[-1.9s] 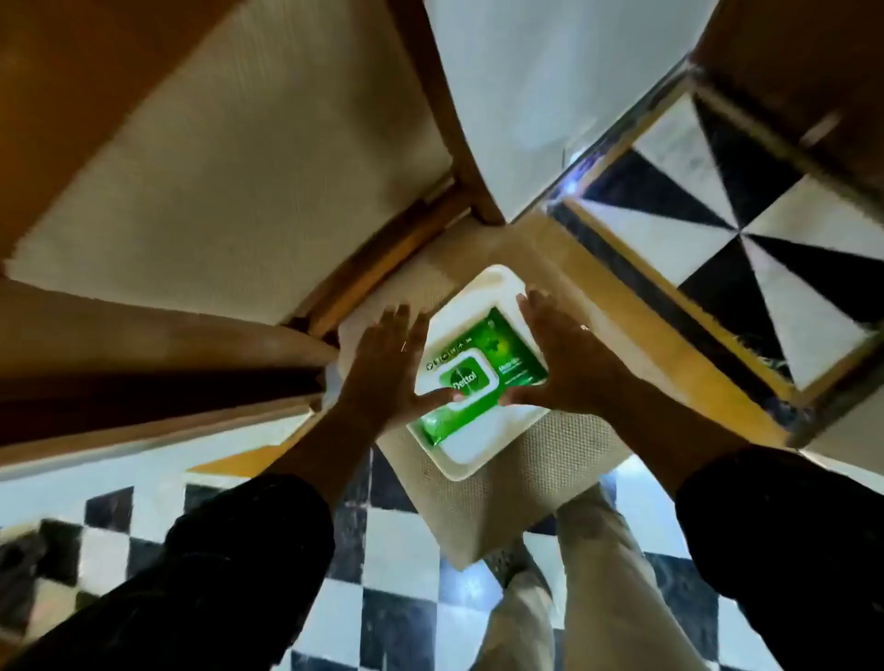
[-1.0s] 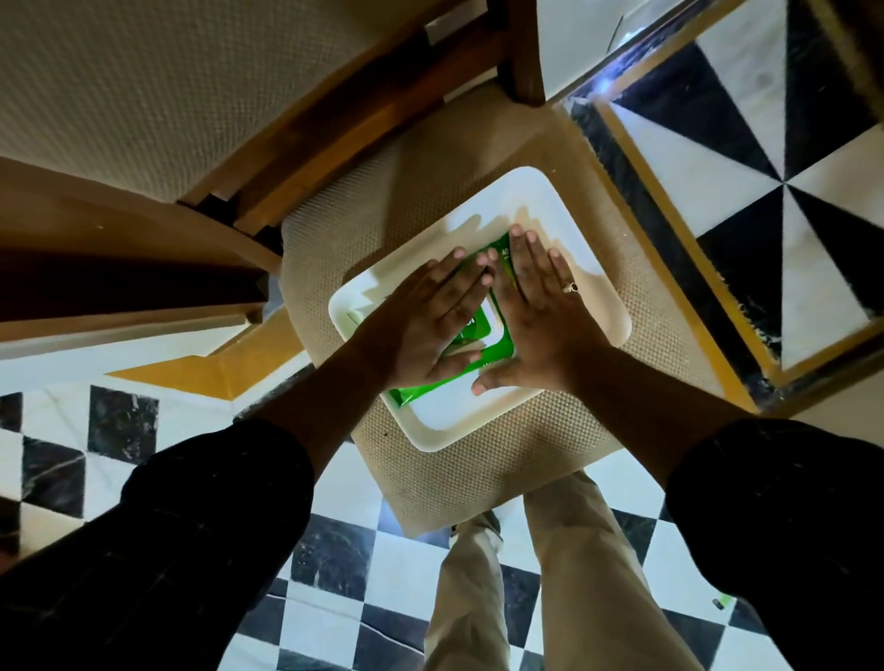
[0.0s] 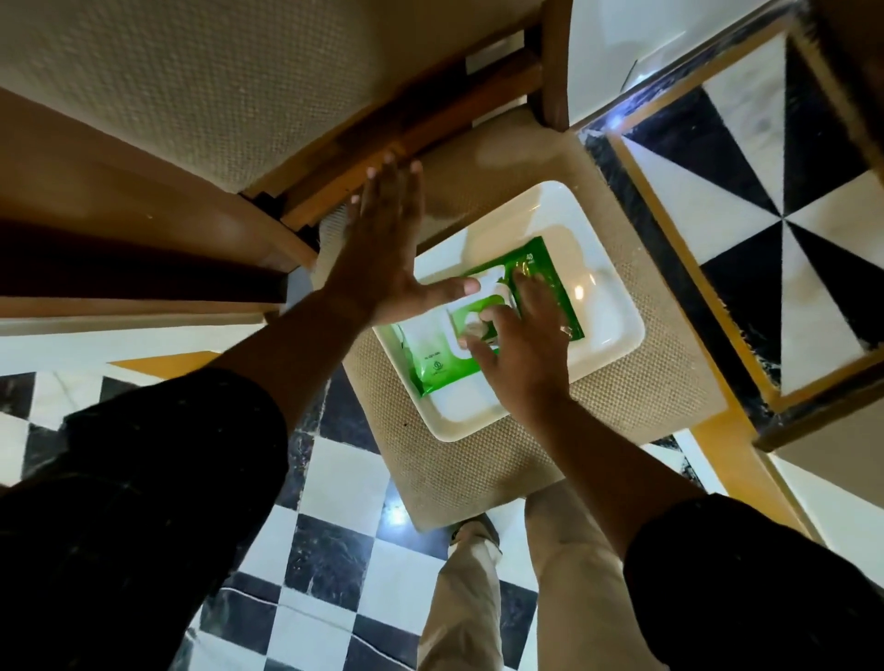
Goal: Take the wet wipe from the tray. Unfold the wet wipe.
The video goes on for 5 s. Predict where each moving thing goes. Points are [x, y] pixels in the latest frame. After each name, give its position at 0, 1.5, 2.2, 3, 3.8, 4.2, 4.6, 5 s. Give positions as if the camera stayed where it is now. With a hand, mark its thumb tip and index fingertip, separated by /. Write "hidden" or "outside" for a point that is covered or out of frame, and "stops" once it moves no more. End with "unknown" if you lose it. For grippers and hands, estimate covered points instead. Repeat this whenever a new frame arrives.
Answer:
left hand: [478, 285]/[412, 169] [508, 354]/[445, 229] unknown
right hand: [472, 338]/[492, 329] [632, 320]/[628, 309] unknown

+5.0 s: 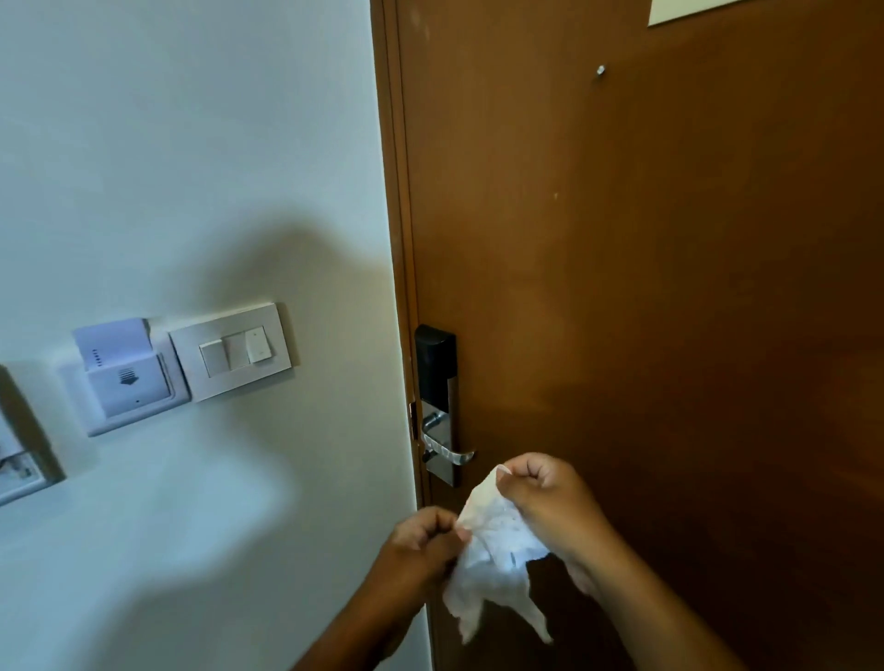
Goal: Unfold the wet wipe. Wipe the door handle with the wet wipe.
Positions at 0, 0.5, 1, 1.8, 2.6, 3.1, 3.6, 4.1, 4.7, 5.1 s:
white wet wipe: [495, 553] [435, 491] [400, 512] [434, 454] [406, 427] [423, 460] [414, 436] [432, 453] [455, 475] [408, 419]
left hand: [471, 527]/[470, 543] [421, 459]/[419, 467] [416, 456]/[405, 457] [423, 424]/[418, 428] [451, 337]/[419, 278] [482, 330]/[449, 265] stops
right hand: [495, 470]/[488, 479] [414, 490]/[495, 456] [415, 492]/[476, 472] [454, 455]/[461, 436] [427, 450]/[413, 411] [445, 474]/[435, 449] [432, 462]/[426, 431] [413, 441]/[412, 412] [477, 474]/[463, 445] [415, 440]/[410, 408]

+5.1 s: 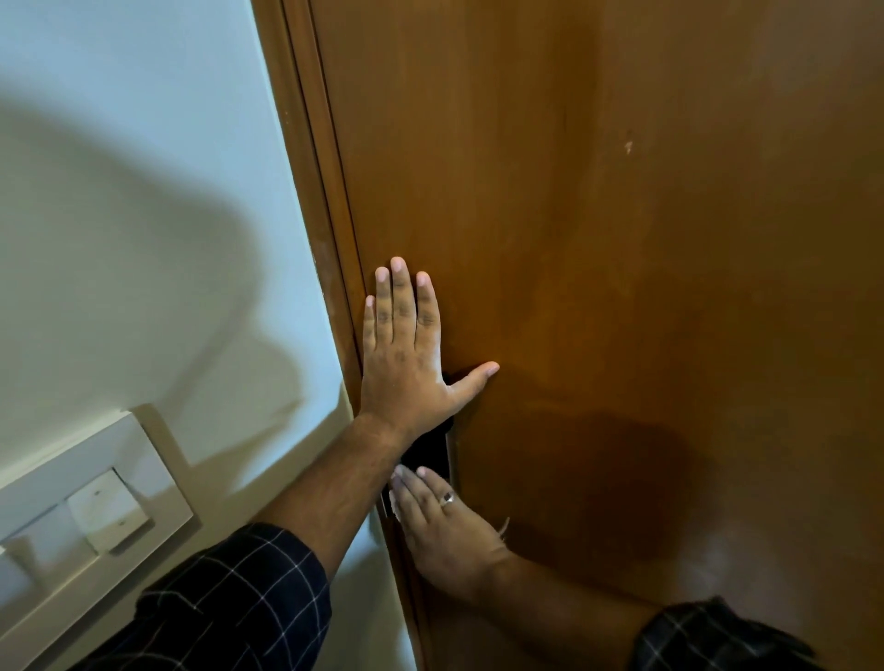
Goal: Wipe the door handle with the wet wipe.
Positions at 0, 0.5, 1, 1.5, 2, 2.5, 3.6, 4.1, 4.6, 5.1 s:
white wet wipe: [394, 504] [451, 538] [452, 544] [453, 551] [496, 541] [445, 511] [450, 534] [414, 491] [477, 541] [528, 564]
left hand: [490, 353]/[417, 270] [489, 356]/[419, 274] [489, 356]/[419, 272] [488, 359]/[419, 274] [490, 358]/[420, 273] [488, 354]/[419, 272] [488, 354]/[424, 273] [486, 355]/[422, 273] [484, 356]/[423, 275] [463, 480]/[447, 432]
right hand: [413, 531]/[392, 487] [463, 553]/[434, 529] [416, 534]/[395, 491] [475, 552]/[440, 522] [514, 516]/[521, 516] [480, 598]/[458, 543] [501, 572]/[465, 539] [404, 523]/[394, 475] [510, 566]/[498, 546] [566, 567]/[561, 568]

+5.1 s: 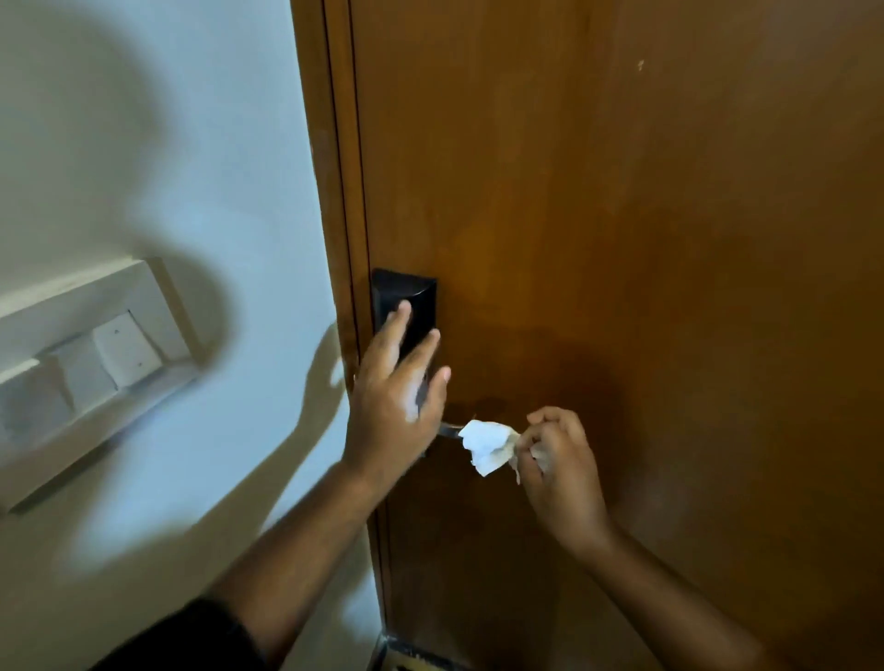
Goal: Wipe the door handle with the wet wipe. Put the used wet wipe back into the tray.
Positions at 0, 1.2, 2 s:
white wet wipe: [492, 445] outside hidden
left hand: [446, 368]/[434, 328] outside unknown
right hand: [523, 449]/[519, 448] outside unknown

